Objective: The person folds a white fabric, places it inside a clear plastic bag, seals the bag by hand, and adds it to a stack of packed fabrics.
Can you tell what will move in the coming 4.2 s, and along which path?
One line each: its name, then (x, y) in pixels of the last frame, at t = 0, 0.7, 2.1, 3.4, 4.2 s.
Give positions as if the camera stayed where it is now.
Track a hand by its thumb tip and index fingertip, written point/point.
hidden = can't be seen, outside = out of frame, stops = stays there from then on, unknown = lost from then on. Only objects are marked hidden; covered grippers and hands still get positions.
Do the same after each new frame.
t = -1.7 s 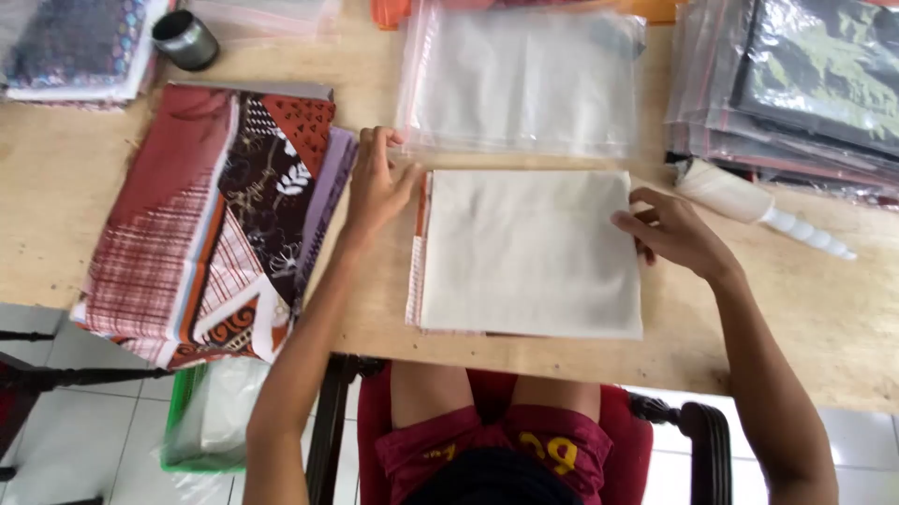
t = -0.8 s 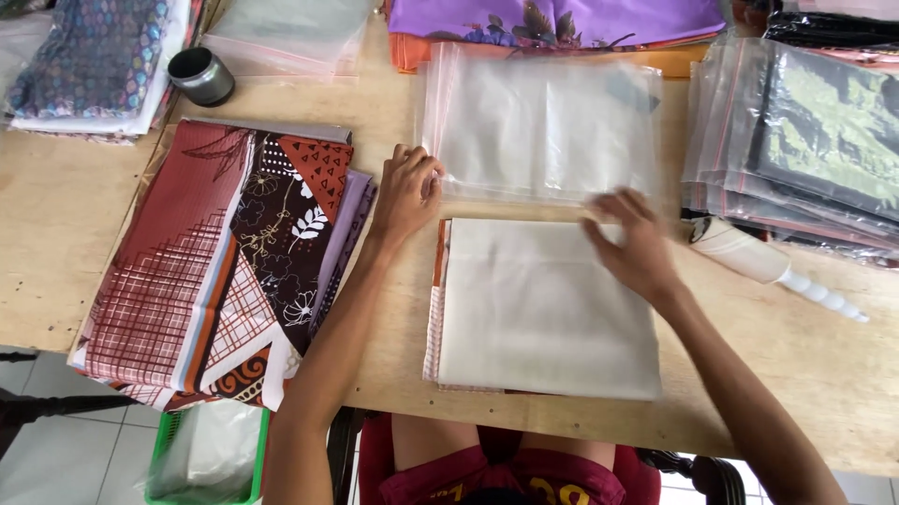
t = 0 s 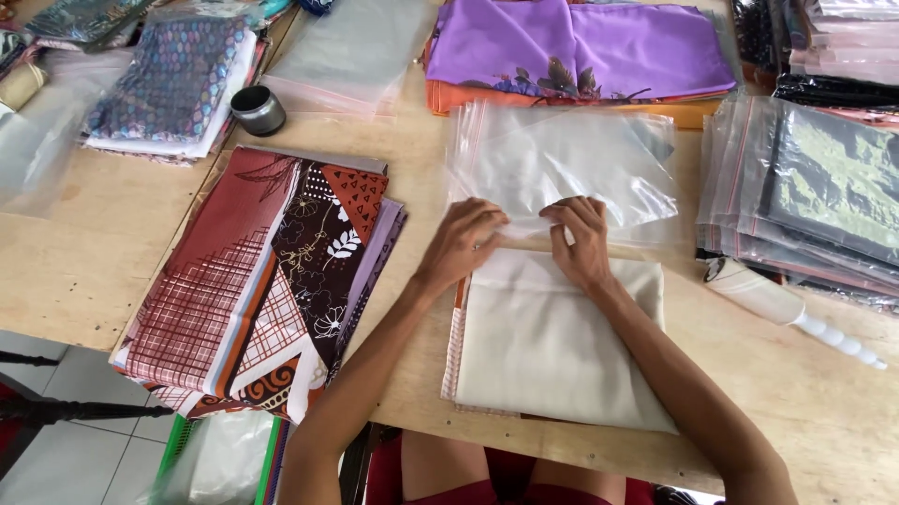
clear plastic zip bag: (569, 189) (554, 206) (531, 206) (485, 187) (497, 191)
left hand: (506, 232)/(508, 221) (524, 242)/(519, 251) (494, 226)/(492, 225) (482, 252)/(465, 207) (488, 361)/(465, 342)
right hand: (560, 220)/(539, 218) (516, 242)/(518, 244) (556, 251)/(564, 257) (534, 313)/(530, 275) (553, 298)/(539, 278)

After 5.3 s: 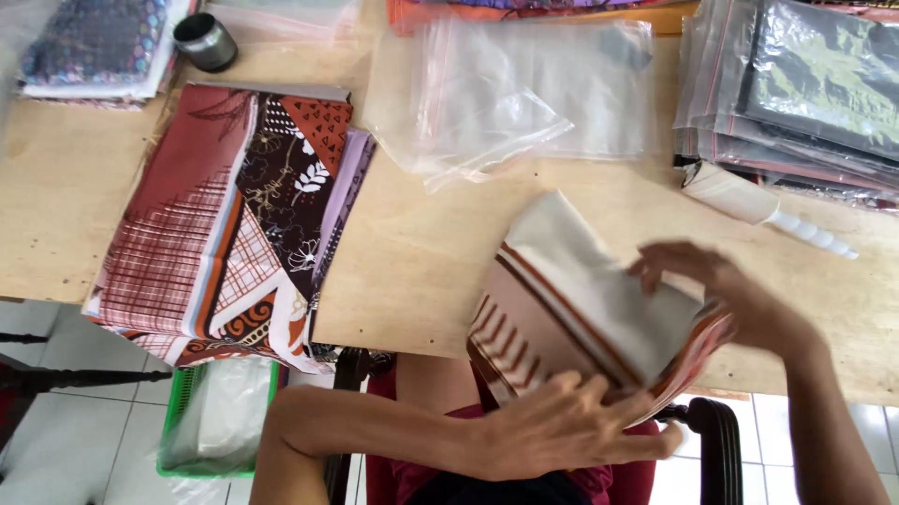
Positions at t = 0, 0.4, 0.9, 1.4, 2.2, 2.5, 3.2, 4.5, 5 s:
white fabric with brown stripes and chevrons: (590, 309) (563, 305) (568, 308) (605, 304) (559, 300) (555, 317) (567, 324) (562, 318) (670, 236)
clear plastic zip bag: (464, 109) (464, 109) (464, 109) (464, 109) (464, 109) (464, 109) (464, 109) (469, 100) (478, 177)
left hand: (604, 405)/(675, 433) (582, 410)/(633, 426) (534, 263)/(516, 226) (538, 270)/(532, 215) (496, 251)/(526, 207) (515, 239)/(547, 221) (468, 302)/(490, 299) (486, 154)/(482, 147) (477, 204)/(502, 184)
right hand: (671, 352)/(637, 257) (623, 342)/(616, 319) (593, 309)/(598, 255) (659, 336)/(645, 341) (603, 268)/(589, 268) (614, 294)/(593, 286) (564, 358)/(569, 354) (551, 318)/(545, 317) (706, 253)/(727, 303)

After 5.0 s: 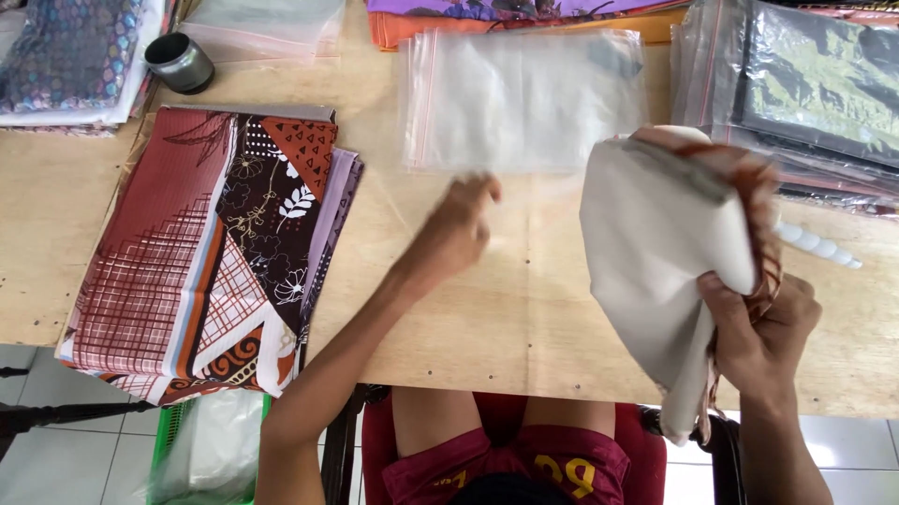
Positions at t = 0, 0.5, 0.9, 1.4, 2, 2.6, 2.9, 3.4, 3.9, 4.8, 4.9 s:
white fabric with brown stripes and chevrons: (677, 260) (678, 266) (602, 282) (581, 296) (540, 276) (553, 201) (545, 217) (578, 243) (558, 251) stops
clear plastic zip bag: (471, 196) (469, 210) (465, 200) (496, 175) (488, 173) (552, 161) (569, 217) (573, 235) (562, 254) stops
left hand: (470, 226)/(497, 205) (458, 253)/(482, 240) (453, 232)/(478, 205) (458, 204)/(464, 205) (510, 225)/(536, 205) (557, 272)/(598, 236) (568, 343)/(632, 307) (534, 354)/(595, 310) (588, 407)/(582, 330) (454, 169)/(435, 151) (488, 184)/(470, 146)
right hand: (715, 276)/(740, 329) (719, 276)/(741, 329) (632, 303)/(618, 288) (600, 278)/(605, 300) (529, 243)/(534, 254) (552, 197)/(552, 192) (540, 177)/(527, 159) (534, 197)/(507, 172) (491, 238)/(507, 187) (493, 246)/(503, 196) (488, 246)/(495, 194)

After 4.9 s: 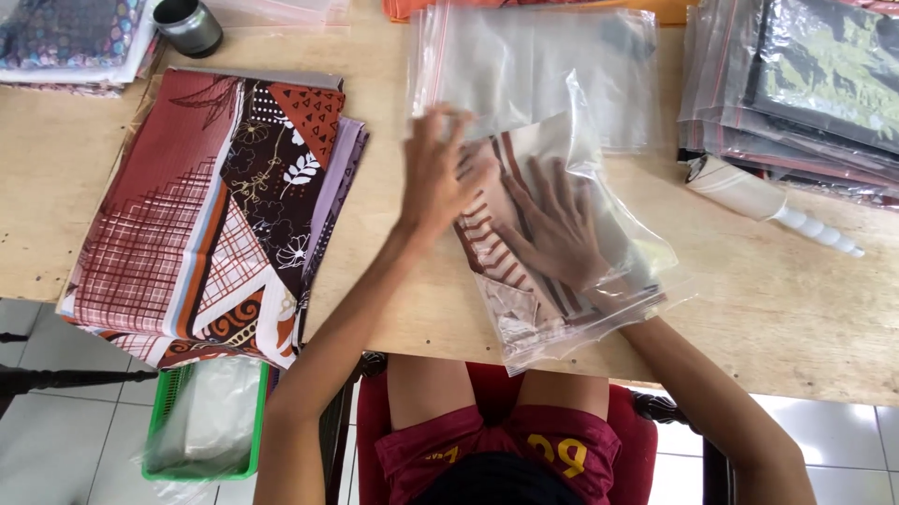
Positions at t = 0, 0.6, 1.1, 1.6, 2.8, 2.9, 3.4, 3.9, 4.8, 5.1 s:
white fabric with brown stripes and chevrons: (555, 231) (541, 244) (551, 247) (541, 241) (542, 239) (544, 240) (538, 235) (541, 233) (541, 232) (531, 239)
clear plastic zip bag: (562, 231) (551, 241) (558, 251) (551, 248) (552, 246) (553, 249) (550, 246) (554, 258) (551, 254) (539, 260)
left hand: (493, 161)/(477, 120) (615, 362)/(663, 335) (617, 353)/(680, 331) (607, 381)/(680, 365) (598, 390)/(671, 377) (589, 387)/(669, 379) (592, 393)/(672, 390) (595, 310)/(610, 267) (532, 191)/(527, 131) (510, 180)/(512, 131)
right hand: (490, 223)/(500, 171) (511, 279)/(503, 217) (511, 258)/(506, 205) (492, 246)/(488, 190) (528, 276)/(520, 224) (535, 265)/(522, 222) (498, 335)/(487, 282) (592, 472)/(559, 425) (554, 216)/(551, 158) (512, 179)/(510, 131)

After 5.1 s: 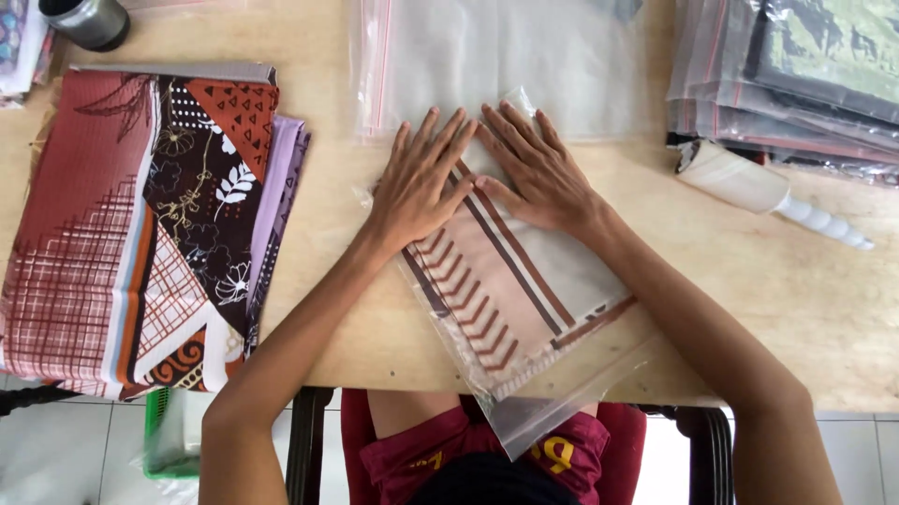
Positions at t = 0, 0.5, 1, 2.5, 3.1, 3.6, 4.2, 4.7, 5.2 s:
white fabric with brown stripes and chevrons: (503, 250) (504, 246) (503, 244) (510, 273) (503, 276) stops
clear plastic zip bag: (513, 274) (512, 269) (514, 270) (513, 289) (507, 292) (503, 296) stops
left hand: (477, 181)/(475, 124) (504, 233)/(491, 163) (569, 435)/(591, 342) (457, 440)/(451, 426) (418, 410)/(416, 410) (407, 413)/(414, 417) (417, 409)/(415, 407) stops
right hand: (476, 184)/(472, 124) (487, 169)/(473, 125) (484, 181)/(471, 128) (468, 424)/(461, 421) (430, 407)/(417, 402) (422, 412)/(422, 421) (422, 412)/(426, 412) stops

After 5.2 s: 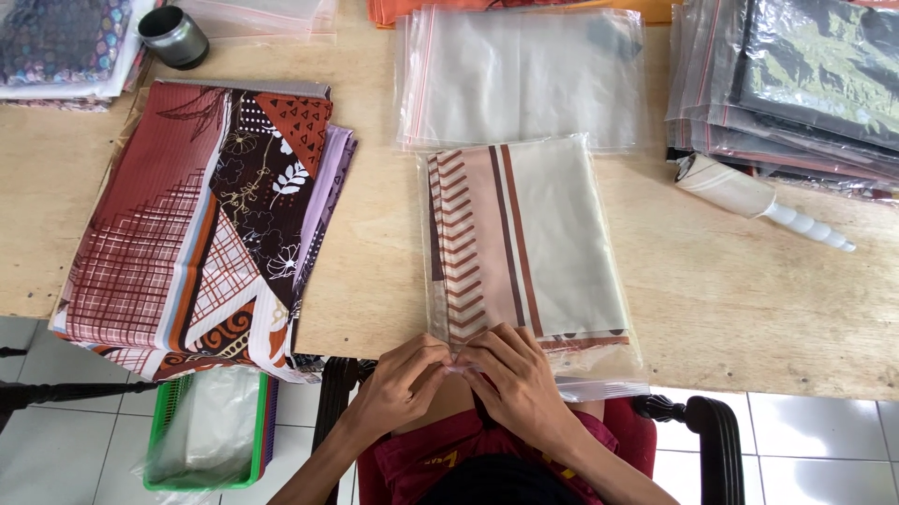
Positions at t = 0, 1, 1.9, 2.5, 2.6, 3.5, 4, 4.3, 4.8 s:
white fabric with brown stripes and chevrons: (523, 244) (523, 246) (522, 247) (521, 249) (520, 249) (519, 249) (521, 256) stops
left hand: (449, 366)/(449, 366) (450, 369)/(451, 367) (463, 380)/(461, 380) (470, 387)/(468, 384) (466, 382)/(464, 381) (486, 384)/(487, 372) (500, 368)/(510, 367) (513, 380)/(514, 375) (508, 389)/(505, 384)
right hand: (452, 365)/(458, 361) (464, 370)/(474, 366) (470, 375)/(480, 379) (473, 385)/(484, 382) (484, 384)/(491, 377) (493, 382)/(502, 380) (516, 379)/(520, 377) (538, 385)/(540, 378) (526, 385)/(530, 382)

